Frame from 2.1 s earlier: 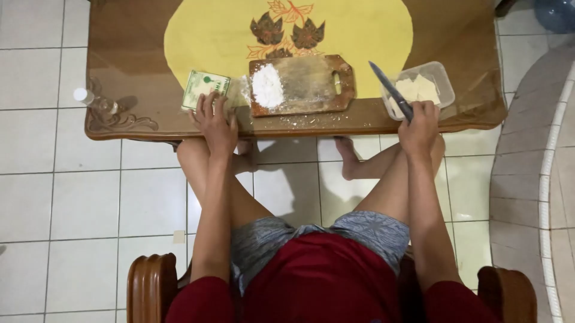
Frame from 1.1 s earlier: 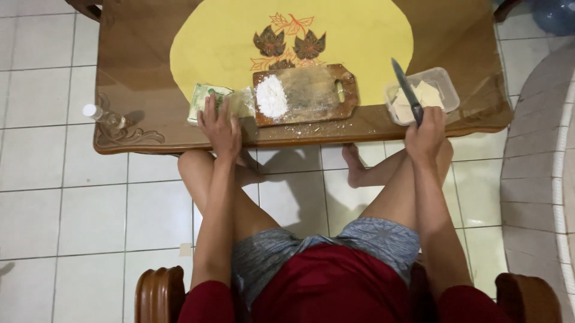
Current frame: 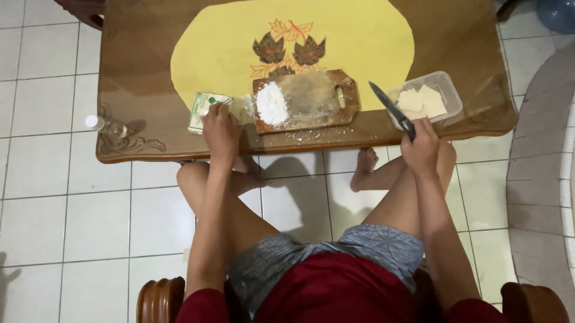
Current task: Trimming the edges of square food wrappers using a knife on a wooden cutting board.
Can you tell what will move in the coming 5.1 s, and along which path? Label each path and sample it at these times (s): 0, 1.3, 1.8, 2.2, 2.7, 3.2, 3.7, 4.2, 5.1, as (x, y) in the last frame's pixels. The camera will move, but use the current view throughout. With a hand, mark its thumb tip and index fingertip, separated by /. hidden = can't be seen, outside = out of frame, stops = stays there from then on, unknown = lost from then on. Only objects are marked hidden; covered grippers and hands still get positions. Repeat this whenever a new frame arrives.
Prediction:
black-handled kitchen knife: (394, 110) (391, 107) (395, 107) (359, 99) (337, 64) (315, 81) (291, 107) (287, 109) (299, 99)
pale square food wrapper: hidden hidden (226, 105) (266, 97) (298, 104) (291, 104) (285, 99) (284, 94) (290, 105)
left hand: (227, 115)/(228, 110) (225, 122)/(225, 119) (221, 110)/(220, 111) (245, 97)/(249, 90) (277, 96)/(285, 91) (282, 99)/(292, 80) (281, 97)/(289, 78) (281, 92)/(287, 76) (288, 107)/(293, 95)
right hand: (408, 133)/(408, 131) (404, 132)/(404, 127) (407, 132)/(409, 127) (361, 127)/(362, 122) (310, 103)/(327, 97) (318, 93)/(320, 110) (304, 115)/(314, 132) (300, 117)/(309, 136) (308, 108)/(316, 123)

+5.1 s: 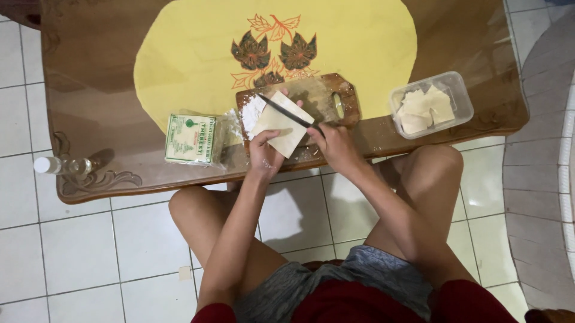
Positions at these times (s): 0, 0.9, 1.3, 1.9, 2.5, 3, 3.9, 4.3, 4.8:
black-handled kitchen knife: (292, 117) (290, 119) (285, 126) (297, 109) (284, 126) (293, 119) (293, 123) (286, 127) (298, 109)
left hand: (280, 128)/(285, 111) (288, 131)/(285, 115) (282, 135)/(283, 122) (277, 131)/(282, 117) (283, 119)/(290, 105) (280, 132)/(285, 121) (285, 127)/(292, 117) (288, 131)/(294, 120) (286, 125)/(292, 110)
right hand: (304, 129)/(314, 141) (305, 132)/(313, 147) (299, 141)/(305, 158) (308, 123)/(315, 129) (301, 138)/(307, 155) (301, 136)/(311, 147) (301, 137)/(309, 154) (302, 138)/(309, 159) (309, 124)/(318, 137)

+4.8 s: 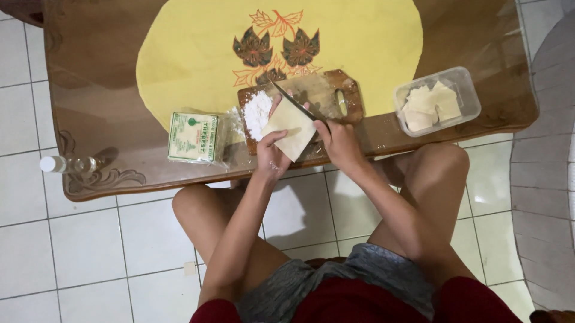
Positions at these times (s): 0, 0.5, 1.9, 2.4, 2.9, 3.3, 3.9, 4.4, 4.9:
black-handled kitchen knife: (299, 107) (288, 127) (296, 121) (313, 101) (305, 108) (309, 105) (360, 62) (328, 109) (283, 122)
pale square food wrapper: (289, 128) (290, 127) (287, 125) (289, 125) (289, 126) (285, 124) (307, 121) (286, 117) (278, 116)
left hand: (287, 123)/(293, 107) (285, 111)/(294, 98) (284, 117)/(291, 100) (285, 120)/(293, 111) (285, 123)/(294, 115) (277, 118)/(285, 107) (284, 118)/(307, 106) (284, 123)/(283, 114) (280, 119)/(282, 108)
right hand: (311, 122)/(320, 135) (303, 141)/(311, 152) (311, 132)/(315, 154) (329, 117)/(330, 139) (319, 125)/(326, 141) (325, 121)/(326, 138) (326, 112)/(339, 95) (324, 116)/(325, 111) (303, 140)/(306, 152)

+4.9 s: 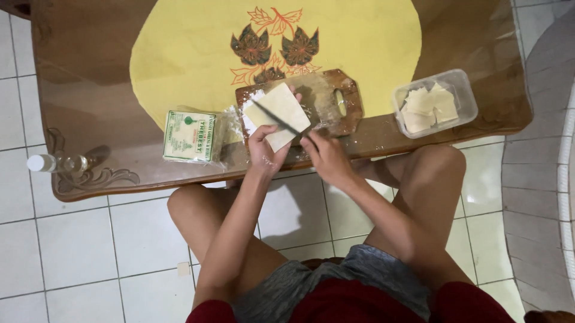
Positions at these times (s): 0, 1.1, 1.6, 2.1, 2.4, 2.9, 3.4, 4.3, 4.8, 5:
black-handled kitchen knife: (283, 123) (288, 122) (294, 120) (296, 115) (287, 122) (311, 100) (317, 113) (295, 123) (305, 110) (297, 121)
left hand: (279, 120)/(282, 108) (275, 118)/(278, 106) (277, 117)/(280, 107) (278, 123)/(280, 114) (279, 111)/(284, 103) (276, 121)/(279, 113) (280, 125)/(280, 110) (276, 125)/(284, 117) stops
right hand: (303, 142)/(305, 153) (305, 138)/(308, 145) (308, 136)/(309, 143) (308, 130)/(313, 140) (302, 140)/(308, 147) (325, 117)/(321, 131) (316, 127)/(315, 130) (311, 134)/(324, 145) (318, 122)/(330, 138) (309, 136)/(321, 149)

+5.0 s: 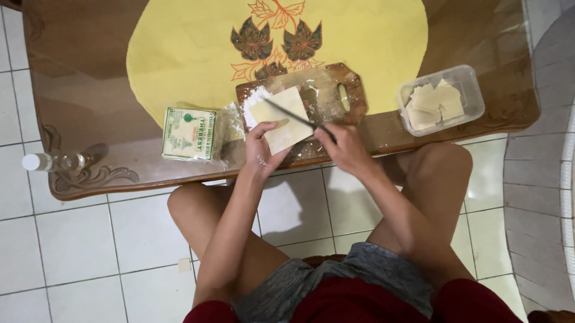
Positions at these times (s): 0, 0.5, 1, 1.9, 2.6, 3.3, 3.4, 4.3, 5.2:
black-handled kitchen knife: (299, 119) (314, 107) (312, 103) (306, 113) (315, 89) (367, 53) (359, 57) (289, 120) (296, 118)
pale square food wrapper: (282, 120) (285, 121) (285, 121) (284, 121) (285, 120) (308, 122) (312, 133) (275, 112) (284, 116)
left hand: (277, 126)/(283, 118) (277, 129)/(284, 120) (280, 129)/(287, 119) (281, 127)/(287, 114) (279, 123)/(289, 86) (270, 110)/(306, 109) (298, 121)/(312, 119) (251, 100)/(276, 87) (257, 100)/(286, 87)
right hand: (311, 134)/(324, 148) (323, 117)/(328, 135) (323, 117)/(331, 132) (315, 121)/(324, 138) (307, 133)/(316, 128) (333, 107)/(343, 101) (333, 114)/(344, 108) (301, 137)/(310, 137) (307, 134)/(313, 134)

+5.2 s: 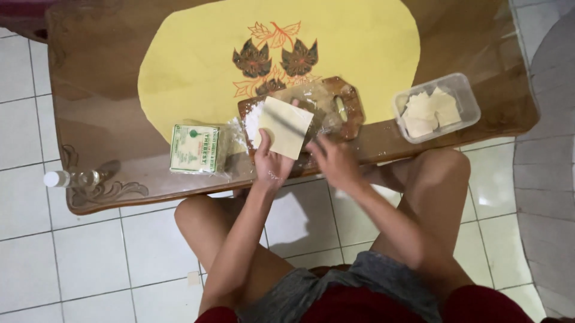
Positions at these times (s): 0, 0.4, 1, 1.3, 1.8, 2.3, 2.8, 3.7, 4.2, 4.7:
black-handled kitchen knife: (295, 130) (303, 114) (307, 118) (306, 125) (310, 118) (310, 121) (304, 121) (309, 117) (300, 125) (328, 107)
pale square food wrapper: (283, 128) (284, 128) (286, 128) (287, 128) (288, 123) (284, 125) (295, 131) (291, 128) (286, 125) (284, 125)
left hand: (256, 115)/(284, 102) (260, 123)/(284, 114) (262, 122)/(287, 113) (261, 117)/(289, 109) (264, 116)/(290, 107) (260, 114)/(287, 104) (269, 120)/(295, 116) (265, 116)/(292, 108) (256, 116)/(284, 102) (254, 116)/(283, 101)
right hand: (305, 145)/(313, 145) (313, 133)/(322, 143) (318, 133)/(326, 146) (317, 137)/(323, 152) (322, 134)/(328, 147) (321, 137)/(328, 151) (319, 138)/(326, 150) (321, 129)/(329, 144) (315, 138)/(320, 154) (336, 118)/(336, 136)

